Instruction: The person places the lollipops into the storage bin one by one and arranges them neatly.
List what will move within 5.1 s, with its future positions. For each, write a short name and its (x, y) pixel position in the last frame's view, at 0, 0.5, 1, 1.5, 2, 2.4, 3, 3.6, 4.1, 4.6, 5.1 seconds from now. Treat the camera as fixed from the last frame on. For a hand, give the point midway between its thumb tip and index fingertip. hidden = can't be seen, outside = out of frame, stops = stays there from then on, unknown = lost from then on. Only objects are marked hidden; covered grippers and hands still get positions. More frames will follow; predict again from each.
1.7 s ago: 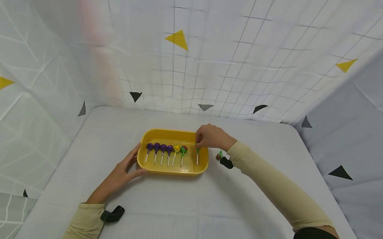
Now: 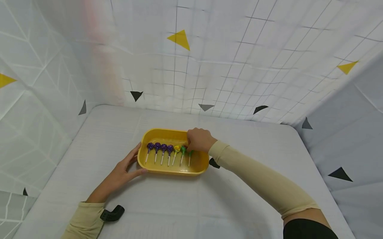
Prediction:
right hand: (192, 149) (193, 149) (200, 143) (216, 143) (223, 154) (223, 155) (221, 156) (220, 158) (220, 158) (221, 156) (222, 149)

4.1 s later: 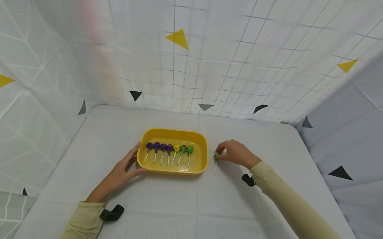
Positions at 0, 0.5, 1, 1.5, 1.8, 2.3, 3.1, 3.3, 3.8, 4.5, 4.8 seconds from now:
green lollipop: (216, 159) (216, 158) (218, 149) (216, 144) (211, 145) (200, 149) (197, 154) stops
right hand: (219, 158) (220, 156) (221, 148) (219, 144) (214, 144) (203, 147) (198, 148) stops

